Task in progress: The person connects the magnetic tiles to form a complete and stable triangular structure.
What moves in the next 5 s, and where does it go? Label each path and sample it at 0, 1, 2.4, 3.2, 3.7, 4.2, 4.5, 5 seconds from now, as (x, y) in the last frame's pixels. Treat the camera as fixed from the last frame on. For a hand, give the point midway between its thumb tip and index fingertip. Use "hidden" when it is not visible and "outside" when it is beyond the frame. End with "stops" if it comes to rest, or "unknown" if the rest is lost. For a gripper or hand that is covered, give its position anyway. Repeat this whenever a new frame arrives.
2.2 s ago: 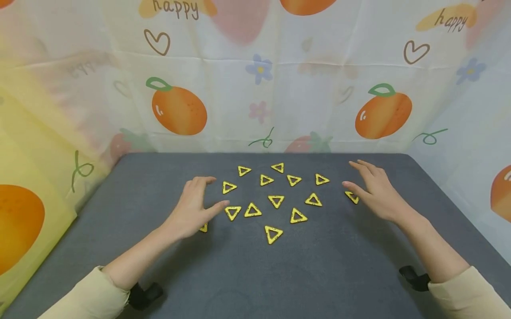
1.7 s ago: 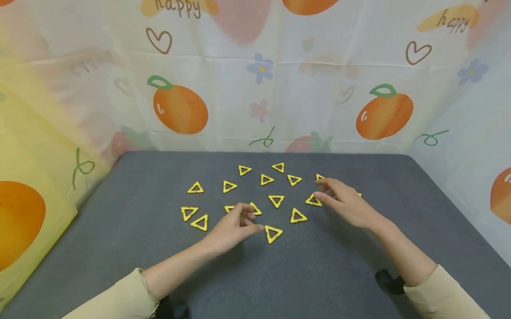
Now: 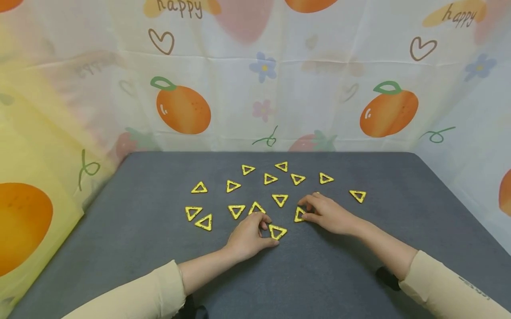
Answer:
yellow and red triangular magnetic tile: (277, 231) (276, 239) (285, 259) stops
yellow and red triangular magnetic tile: (301, 215) (301, 215) (301, 215) (301, 215) (302, 214) (303, 214) (301, 220) (298, 234)
left hand: (271, 232) (271, 236) (280, 255) stops
right hand: (295, 211) (294, 212) (294, 212) (295, 212) (296, 212) (295, 214) (294, 218) (292, 232)

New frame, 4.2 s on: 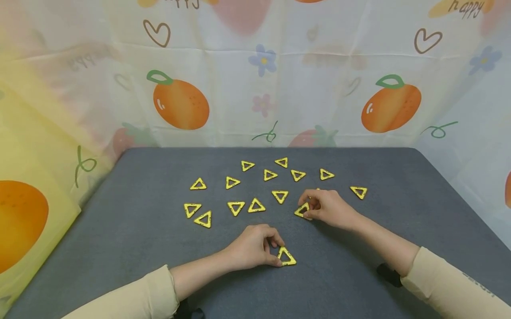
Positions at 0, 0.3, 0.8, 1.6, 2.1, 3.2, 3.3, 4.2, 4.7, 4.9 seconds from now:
yellow and red triangular magnetic tile: (303, 211) (301, 218) (299, 232) (294, 247) (293, 248) stops
left hand: (278, 256) (278, 256) (278, 256) (277, 257) (276, 256) (276, 255) (276, 254) (258, 205) (251, 200) (251, 202)
right hand: (296, 211) (295, 215) (293, 230) (289, 246) (287, 250) (281, 255) stops

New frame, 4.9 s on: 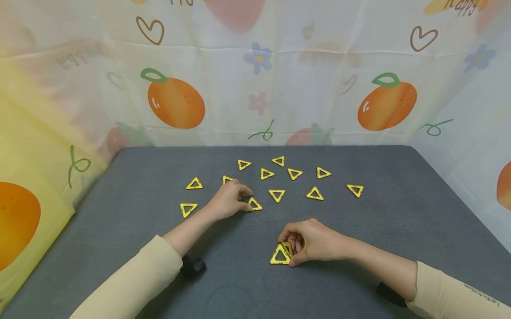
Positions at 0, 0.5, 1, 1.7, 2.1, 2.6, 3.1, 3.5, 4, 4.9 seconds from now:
yellow and red triangular magnetic tile: (253, 205) (254, 205) (254, 205) (254, 209) (258, 212) (265, 232) (271, 242) (272, 244) (274, 246) (276, 248)
left hand: (248, 201) (249, 203) (250, 203) (252, 206) (256, 214) (263, 235) (267, 246) (269, 248) (270, 249) (273, 252)

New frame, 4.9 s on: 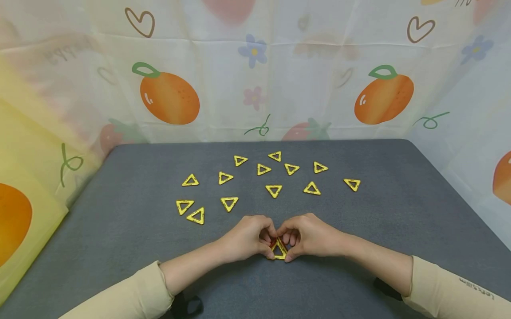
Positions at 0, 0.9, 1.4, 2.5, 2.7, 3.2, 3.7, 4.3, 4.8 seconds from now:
left hand: (271, 248) (271, 248) (268, 241) (223, 196) (225, 200) (226, 202) (226, 203) (228, 204) (234, 201)

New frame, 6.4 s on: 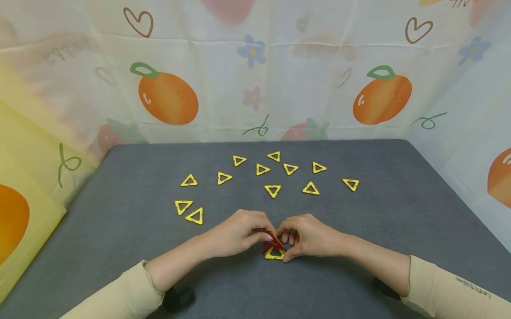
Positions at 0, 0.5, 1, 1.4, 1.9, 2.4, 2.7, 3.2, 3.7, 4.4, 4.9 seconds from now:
yellow and red triangular magnetic tile: (275, 253) (275, 253) (275, 253) (275, 253) (275, 253) (275, 256) (276, 256) (276, 255) (258, 230) (194, 197) (161, 195)
yellow and red triangular magnetic tile: (281, 246) (281, 246) (282, 247) (282, 246) (281, 245) (281, 245) (281, 245) (281, 245) (263, 221) (200, 188) (165, 187)
yellow and red triangular magnetic tile: (268, 246) (268, 246) (268, 246) (268, 246) (268, 246) (271, 245) (272, 245) (272, 245) (255, 221) (190, 189) (156, 187)
yellow and red triangular magnetic tile: (274, 240) (276, 246) (277, 249) (277, 250) (276, 249) (276, 249) (277, 249) (276, 249) (259, 224) (194, 193) (160, 192)
left hand: (270, 238) (270, 243) (271, 246) (272, 247) (268, 250) (267, 250) (267, 250) (267, 250) (250, 225) (186, 192) (151, 193)
right hand: (273, 250) (273, 250) (274, 250) (275, 250) (278, 252) (278, 253) (278, 253) (278, 253) (260, 228) (199, 196) (165, 197)

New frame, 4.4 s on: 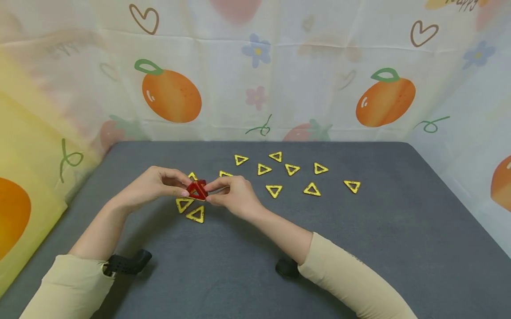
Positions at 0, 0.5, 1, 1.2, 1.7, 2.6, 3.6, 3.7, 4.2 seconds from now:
yellow and red triangular magnetic tile: (196, 196) (163, 193) (152, 198) (152, 201) (150, 204) (151, 205) hidden hidden hidden
yellow and red triangular magnetic tile: (202, 187) (167, 185) (156, 190) (156, 192) (154, 196) (155, 197) hidden hidden hidden
yellow and red triangular magnetic tile: (192, 187) (158, 185) (147, 190) (147, 193) (146, 197) (147, 196) hidden hidden hidden
yellow and red triangular magnetic tile: (196, 191) (162, 189) (151, 195) (151, 198) (150, 200) (150, 200) hidden hidden (149, 196)
left hand: (188, 191) (152, 191) (142, 195) (142, 196) (142, 199) (143, 195) (183, 189) (187, 194) (197, 206)
right hand: (201, 195) (166, 195) (156, 201) (155, 203) (151, 204) (155, 190) (256, 152) (270, 150) (322, 152)

